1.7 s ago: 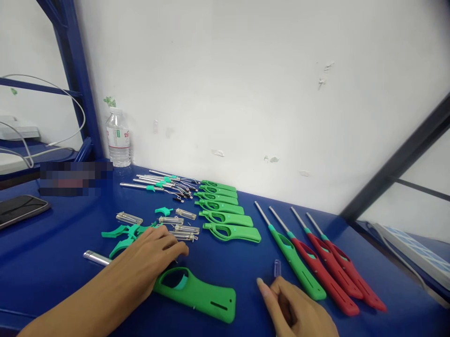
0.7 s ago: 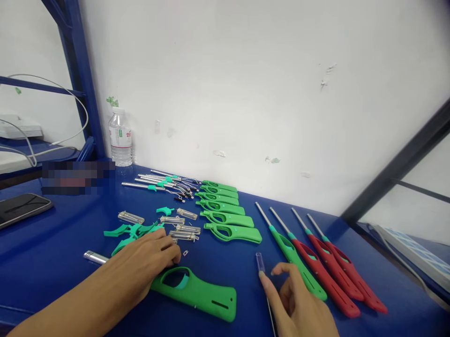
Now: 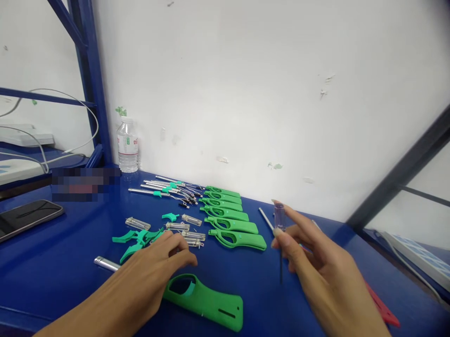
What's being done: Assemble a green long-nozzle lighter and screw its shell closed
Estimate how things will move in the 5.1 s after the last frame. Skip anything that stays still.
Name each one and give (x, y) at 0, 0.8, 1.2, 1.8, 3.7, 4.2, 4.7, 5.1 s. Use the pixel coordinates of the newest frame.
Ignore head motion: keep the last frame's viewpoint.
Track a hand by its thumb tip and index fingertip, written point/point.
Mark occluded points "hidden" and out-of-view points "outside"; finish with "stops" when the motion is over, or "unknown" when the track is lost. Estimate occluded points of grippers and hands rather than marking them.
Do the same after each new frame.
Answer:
green long-nozzle lighter: (200, 296) (200, 296) (200, 296) (192, 294) hidden hidden hidden (188, 291)
small purple-handled screwdriver: (280, 234) (253, 247) (252, 255) (255, 262) (253, 261) (251, 270) stops
left hand: (156, 259)/(190, 267) (195, 256)/(211, 272) (202, 255)/(214, 273) (225, 279)/(242, 270) unknown
right hand: (271, 228)/(264, 215) (246, 239)/(250, 244) (246, 246)/(241, 257) (246, 259)/(236, 231) (214, 260)/(254, 263) (235, 237)/(262, 267) (244, 233)/(242, 278) (243, 240)/(240, 267)

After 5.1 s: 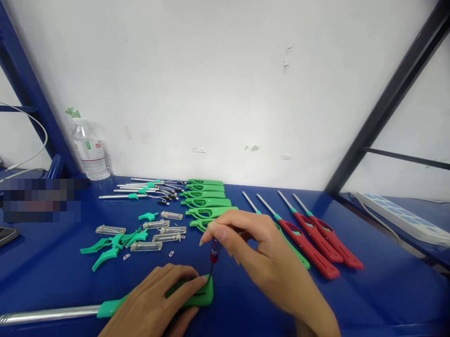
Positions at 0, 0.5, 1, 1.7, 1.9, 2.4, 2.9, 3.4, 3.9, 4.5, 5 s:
left hand: (190, 301)/(210, 275) (195, 303)/(209, 282) (199, 302)/(214, 282) (188, 304)/(208, 287) (189, 305)/(208, 288) (190, 303)/(208, 286) (195, 300)/(208, 289) (198, 304)/(209, 290) (199, 302)/(209, 289) (201, 301)/(209, 288) (195, 297)/(207, 288)
right hand: (202, 226)/(202, 253) (188, 234)/(212, 248) (196, 222)/(219, 243) (189, 235)/(221, 245) (192, 234)/(211, 244) (191, 239)/(230, 243) (194, 236)/(211, 248) (202, 227)/(201, 253) (188, 245)/(204, 250) (183, 251)/(207, 245) (184, 251)/(222, 248)

